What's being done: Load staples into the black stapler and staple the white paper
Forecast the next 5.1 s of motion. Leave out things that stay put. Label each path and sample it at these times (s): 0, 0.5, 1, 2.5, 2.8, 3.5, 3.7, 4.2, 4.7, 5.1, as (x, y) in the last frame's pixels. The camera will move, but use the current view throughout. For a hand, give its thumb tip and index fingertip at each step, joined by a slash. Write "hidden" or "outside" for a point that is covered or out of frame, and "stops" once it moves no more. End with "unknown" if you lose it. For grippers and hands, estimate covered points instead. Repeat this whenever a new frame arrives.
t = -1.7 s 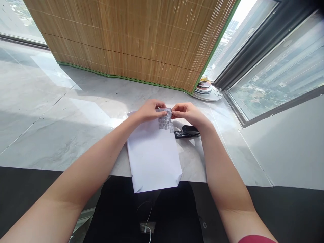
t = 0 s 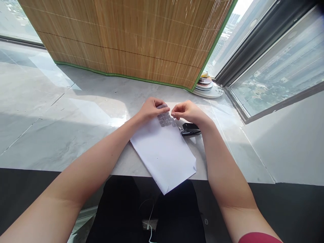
white paper: (164, 150) (161, 149) (159, 150) (159, 150) (159, 150) (170, 152) (166, 148) (168, 144) (167, 143) (165, 142)
black stapler: (191, 130) (191, 130) (191, 130) (191, 130) (191, 130) (189, 123) (190, 124) (190, 121) (187, 120) (186, 121)
small stapled paper scrap: (172, 113) (176, 110) (179, 109) (97, 103) stops
left hand: (172, 110)/(166, 113) (159, 97)/(160, 100) (119, 78)/(120, 90) (132, 83)/(131, 92) (136, 86)/(132, 91) (176, 125)/(172, 120) (179, 133)/(177, 123) (173, 132)/(174, 128) (173, 122)/(172, 121) (174, 131)/(181, 133)
right hand: (169, 116)/(174, 117) (172, 110)/(177, 109) (175, 108)/(180, 107) (116, 81)/(106, 82) (188, 104)/(186, 107) (185, 124)/(181, 119) (184, 125)/(179, 119) (185, 121)/(179, 115) (183, 121)/(177, 114) (183, 122)/(177, 118)

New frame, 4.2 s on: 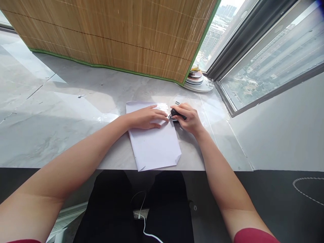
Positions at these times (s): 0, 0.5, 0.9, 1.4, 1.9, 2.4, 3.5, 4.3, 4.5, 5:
white paper: (153, 138) (153, 136) (153, 136) (152, 134) (151, 135) (148, 134) (175, 138) (109, 132) stops
black stapler: (178, 115) (176, 114) (175, 115) (173, 116) (184, 111) (150, 114) (113, 116) (113, 116) (113, 116) (107, 114)
left hand: (161, 126)/(161, 121) (160, 116)/(159, 115) (162, 124)/(169, 126) (161, 123)/(169, 126) (160, 121)/(167, 118) (116, 100)/(119, 98) (60, 117)/(50, 108) stops
right hand: (173, 115)/(167, 109) (172, 115)/(166, 108) (172, 116)/(166, 112) (171, 116)/(166, 114) (184, 114)/(182, 104) (153, 121)/(151, 116) (166, 108)/(164, 105) (120, 93)/(122, 95) (156, 105)/(156, 110) (106, 125)/(103, 108)

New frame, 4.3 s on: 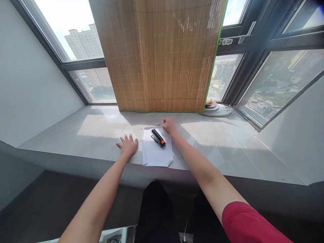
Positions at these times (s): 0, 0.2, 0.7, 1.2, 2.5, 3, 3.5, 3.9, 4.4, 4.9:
white paper: (157, 148) (157, 148) (157, 148) (181, 150) stops
black stapler: (158, 138) (158, 138) (156, 136) (181, 138) (190, 146) stops
left hand: (136, 139)/(130, 135) (136, 139)/(130, 135) (135, 138)/(130, 135) (134, 138)/(130, 135) (175, 152)/(173, 142) unknown
right hand: (164, 123)/(164, 125) (186, 129)/(186, 132) (158, 142)/(156, 132) (184, 144)/(181, 136) unknown

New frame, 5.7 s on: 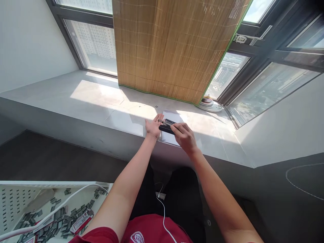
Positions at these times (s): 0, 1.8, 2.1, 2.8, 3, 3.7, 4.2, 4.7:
black stapler: (169, 127) (176, 129) stops
small strip of staples: (156, 107) (156, 107) (156, 107) (158, 106) (158, 108) (162, 115) (166, 121) hidden
left hand: (145, 119)/(157, 112) (150, 119)/(157, 117) (152, 118)/(157, 118) (154, 108)/(157, 108) (155, 110)/(156, 110) (160, 118)/(164, 117) (164, 120)/(167, 120) (167, 125)/(169, 125)

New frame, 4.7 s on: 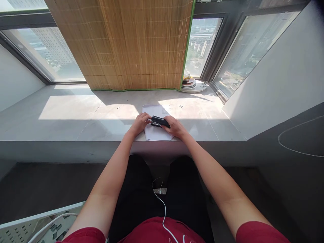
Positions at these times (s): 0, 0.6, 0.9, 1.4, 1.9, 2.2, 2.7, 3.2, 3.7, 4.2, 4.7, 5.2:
white paper: (157, 125) (157, 125) (157, 125) (157, 125) (157, 125) (157, 125) (158, 128) (163, 129) (165, 129) (165, 128) stops
black stapler: (160, 122) (163, 121) (166, 119) (162, 125) (171, 117) (184, 115) (182, 115) (184, 115) (182, 114) (182, 115) (182, 114) (187, 111)
left hand: (149, 121)/(151, 121) (151, 122)/(152, 121) (152, 122)/(154, 121) (153, 129)/(152, 121) (152, 123)/(149, 119) (153, 112)/(153, 114) (160, 105)/(159, 107) (166, 105)/(164, 108) (165, 106)/(164, 106) (166, 106)/(164, 107) (165, 106)/(164, 107) (164, 108)/(165, 105)
right hand: (162, 126)/(163, 124) (165, 123)/(164, 120) (168, 121)/(167, 118) (163, 124)/(163, 121) (172, 118)/(172, 114) (183, 115)/(184, 112) (182, 114)/(178, 109) (184, 114)/(177, 108) (183, 114)/(176, 108) (182, 115)/(174, 109) (183, 115)/(176, 108) (189, 114)/(186, 103)

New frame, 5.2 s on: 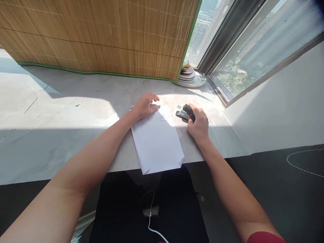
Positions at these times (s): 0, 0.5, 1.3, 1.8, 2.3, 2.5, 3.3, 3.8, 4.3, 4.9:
white paper: (157, 139) (157, 139) (157, 139) (158, 139) (134, 138) (134, 138) (151, 138) (160, 134) (159, 134) (160, 127)
black stapler: (186, 113) (185, 114) (134, 124) (134, 124) (134, 124) (134, 124) (134, 124) (134, 124) (158, 122) (158, 118)
left hand: (157, 108)/(159, 104) (129, 72)/(131, 90) (117, 74)/(115, 91) (38, 76)/(65, 91) (19, 83)/(56, 91) (27, 81)/(60, 91) (77, 63)/(90, 84) (134, 97)/(124, 99) (151, 106)/(139, 105) (149, 105)/(139, 105)
right hand: (190, 119)/(188, 105) (186, 117)/(184, 104) (192, 118)/(188, 111) (147, 112)/(146, 102) (121, 106)/(121, 95) (149, 97)/(148, 104) (146, 120)/(138, 115) (153, 109)/(148, 107) (159, 127)/(153, 115) (167, 115)/(157, 111)

